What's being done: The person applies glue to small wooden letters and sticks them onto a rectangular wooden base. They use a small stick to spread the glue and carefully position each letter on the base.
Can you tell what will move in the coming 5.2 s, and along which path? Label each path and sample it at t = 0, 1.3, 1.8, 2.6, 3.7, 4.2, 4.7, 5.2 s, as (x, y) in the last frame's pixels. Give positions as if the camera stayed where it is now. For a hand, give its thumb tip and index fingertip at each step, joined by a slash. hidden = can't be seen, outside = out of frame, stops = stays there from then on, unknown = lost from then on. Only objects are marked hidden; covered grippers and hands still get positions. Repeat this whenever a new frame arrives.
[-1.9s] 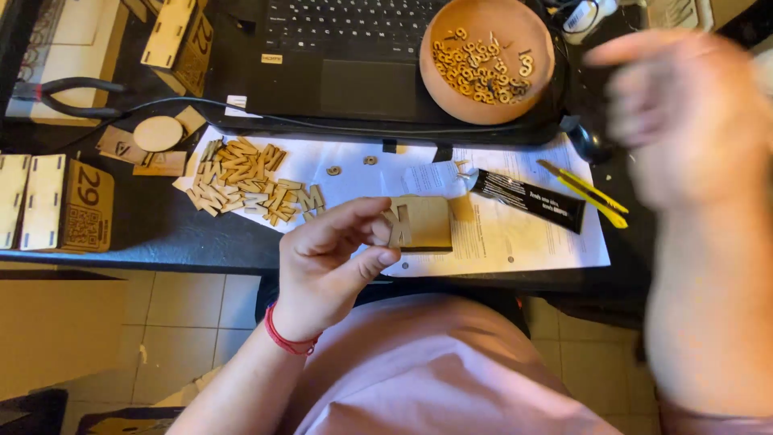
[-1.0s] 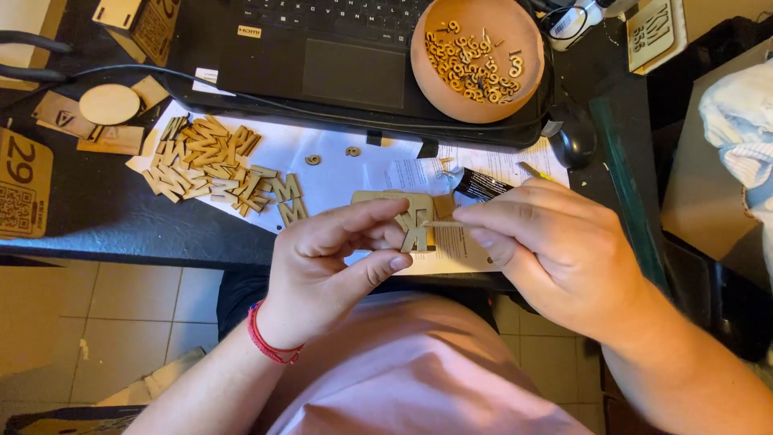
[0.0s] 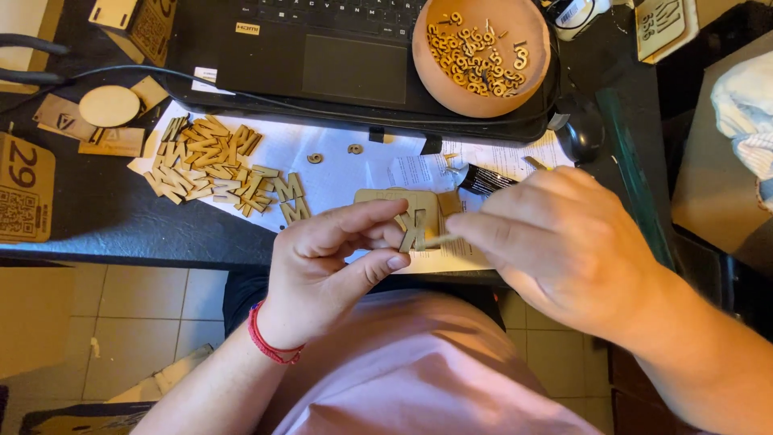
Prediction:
wooden letter K: (413, 230) (420, 240) (419, 240) (421, 240) (324, 185) (330, 192) (335, 191) (341, 192)
thin wooden stick: (442, 239) (452, 242) (447, 227) (449, 249) (458, 166) (448, 168) (455, 161) (556, 60)
left hand: (402, 261)/(399, 207) (404, 271)/(407, 214) (404, 269)/(409, 215) (408, 269)/(407, 217) (331, 210)/(312, 166) (330, 216)/(313, 173) (335, 216)/(321, 173) (339, 214)/(327, 173)
right hand: (483, 238)/(456, 217) (480, 239)/(467, 227) (486, 230)/(470, 216) (482, 253)/(464, 238) (485, 165)/(471, 161) (471, 156)/(469, 168) (470, 155)/(471, 162) (575, 76)/(566, 67)

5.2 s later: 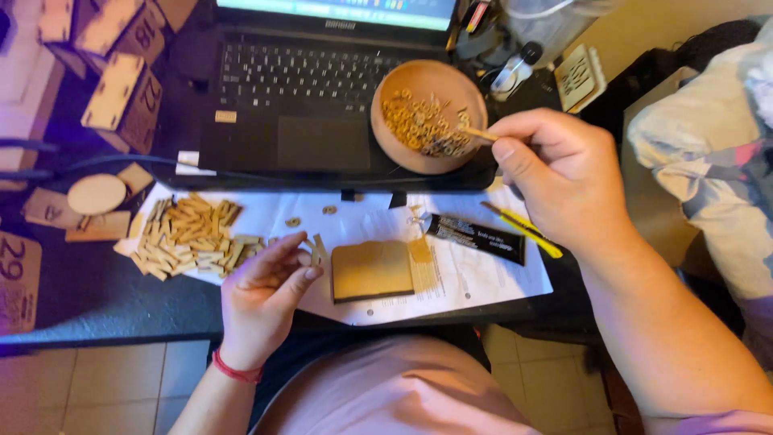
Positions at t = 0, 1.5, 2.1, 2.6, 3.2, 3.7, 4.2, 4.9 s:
wooden letter K: (316, 251) (423, 207) (367, 204) (320, 227) (327, 238) (345, 250) (362, 266) (346, 260)
thin wooden stick: (478, 133) (477, 203) (416, 218) (379, 248) (389, 253) (421, 244) (417, 234) (427, 251)
left hand: (316, 272)/(302, 235) (410, 233)/(422, 188) (363, 235)/(348, 178) (324, 258)/(285, 195) (324, 264)/(295, 204) (341, 276)/(323, 211) (354, 287)/(346, 225) (339, 284)/(325, 220)
right hand: (494, 144)/(488, 137) (479, 208)/(485, 203) (446, 222)/(441, 204) (417, 259)/(405, 226) (427, 252)/(415, 224) (460, 241)/(448, 217) (465, 213)/(446, 211) (474, 244)/(454, 223)

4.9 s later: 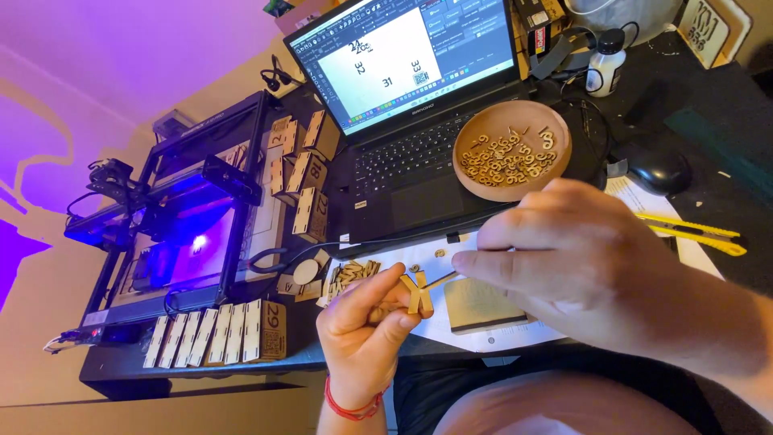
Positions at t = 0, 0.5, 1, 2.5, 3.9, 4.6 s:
thin wooden stick: (441, 279) (449, 270) (447, 301) (526, 233) (516, 227) (520, 226)
left hand: (416, 312)/(397, 268) (421, 313)/(405, 270) (424, 312)/(405, 270) (414, 312)/(392, 274) (409, 321)/(390, 285) (426, 317)/(410, 281)
right hand: (485, 268)/(456, 256) (482, 280)/(468, 260) (478, 307)/(463, 284) (551, 227)/(544, 232) (531, 217)/(538, 226) (537, 217)/(545, 227)

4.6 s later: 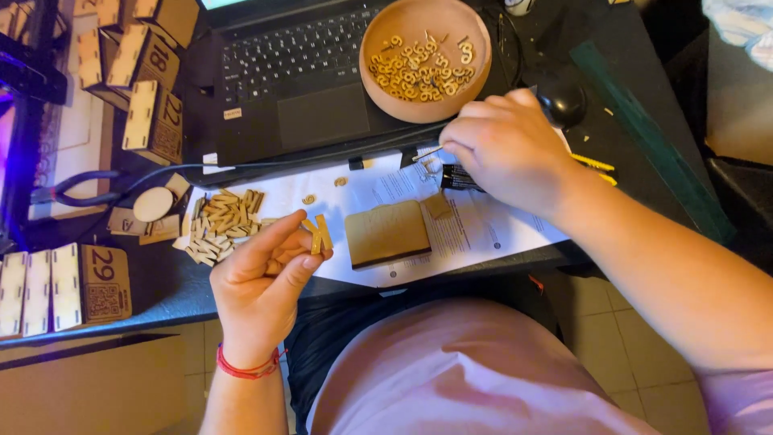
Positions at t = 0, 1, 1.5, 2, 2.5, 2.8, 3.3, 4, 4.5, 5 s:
wooden letter K: (318, 234) (323, 239) (357, 235) (349, 241) (344, 250) (345, 250) (351, 250) stops
thin wooden stick: (428, 153) (433, 152) (384, 222) (374, 227) (376, 224) (381, 231) (389, 242) (388, 252) (397, 258) (386, 258)
left hand: (319, 259)/(299, 216) (323, 262)/(305, 220) (352, 260)/(345, 215) (342, 266)/(330, 222) (338, 272)/(326, 225) (338, 273)/(326, 223) (345, 273)/(333, 225) stops
right hand: (447, 144)/(452, 156) (451, 143)/(457, 155) (412, 212)/(402, 205) (406, 214)/(394, 211) (414, 220)/(395, 209) (419, 223)/(398, 212) (423, 244)/(411, 230) (417, 256)/(411, 241) (425, 256)/(431, 260) (415, 258)/(406, 243)

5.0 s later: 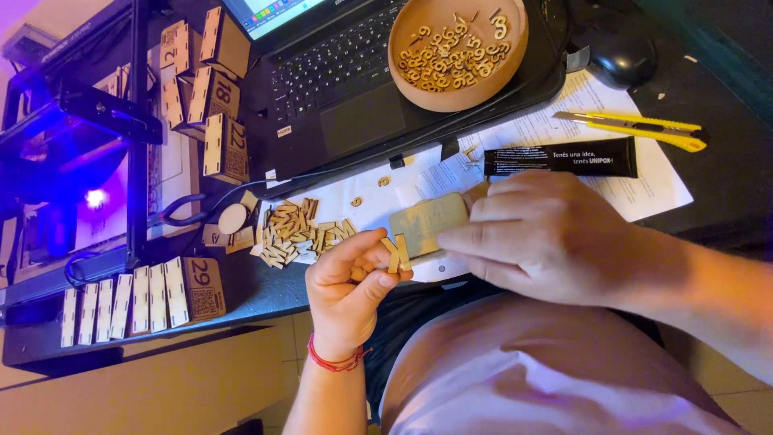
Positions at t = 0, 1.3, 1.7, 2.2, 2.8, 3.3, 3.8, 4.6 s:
wooden letter K: (396, 254) (407, 255) (408, 258) (414, 261) (412, 258) (403, 234) (415, 223) (411, 208)
thin wooden stick: (424, 257) (416, 237) (421, 235) (428, 243) (432, 227) (472, 199) (476, 208) (497, 206)
left hand: (393, 278)/(378, 233) (406, 276)/(391, 235) (406, 277)/(393, 237) (409, 278)/(398, 241) (409, 278)/(396, 238) (399, 245)/(400, 218) (415, 231)/(417, 206) (406, 225)/(399, 191)
right hand: (453, 256)/(443, 241) (452, 237)/(437, 223) (447, 223)/(445, 214) (461, 226)/(494, 235) (455, 212)/(486, 216) (490, 188)/(493, 208) (496, 192)/(502, 217) (506, 193)/(507, 210)

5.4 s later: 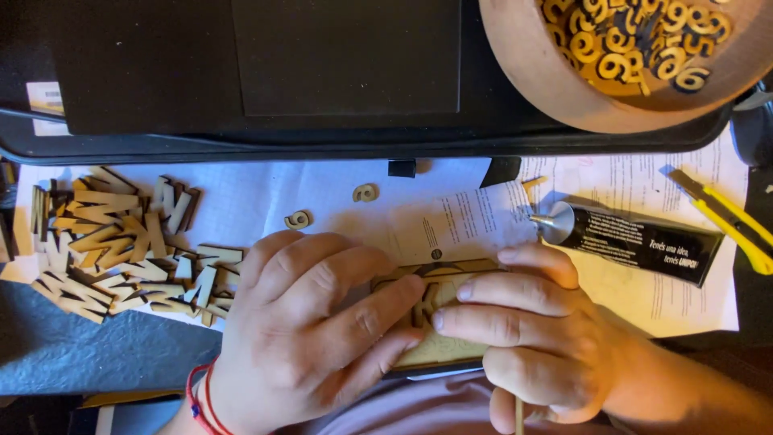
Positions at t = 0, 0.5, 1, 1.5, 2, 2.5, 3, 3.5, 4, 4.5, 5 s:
thin wooden stick: (519, 416) (516, 409) (527, 418) (524, 413) (542, 410) hidden hidden hidden hidden hidden hidden
left hand: (420, 335)/(416, 286) (424, 329)/(413, 287) (383, 326)/(417, 313) (394, 330)/(417, 305) (427, 327)/(421, 300) (428, 323)/(420, 296) (422, 316)/(424, 310) (423, 317)/(423, 313) (409, 338)/(425, 318) outside (211, 319)/(209, 312)
right hand: (499, 429)/(498, 364) (498, 416)/(493, 367) (507, 419)/(505, 377) (503, 411)/(508, 377) (516, 402)/(514, 374) (512, 402)/(512, 378) (500, 357)/(487, 371) (495, 369)/(488, 374) (522, 408)/(513, 380) (633, 421)/(569, 366) outside/(583, 380)

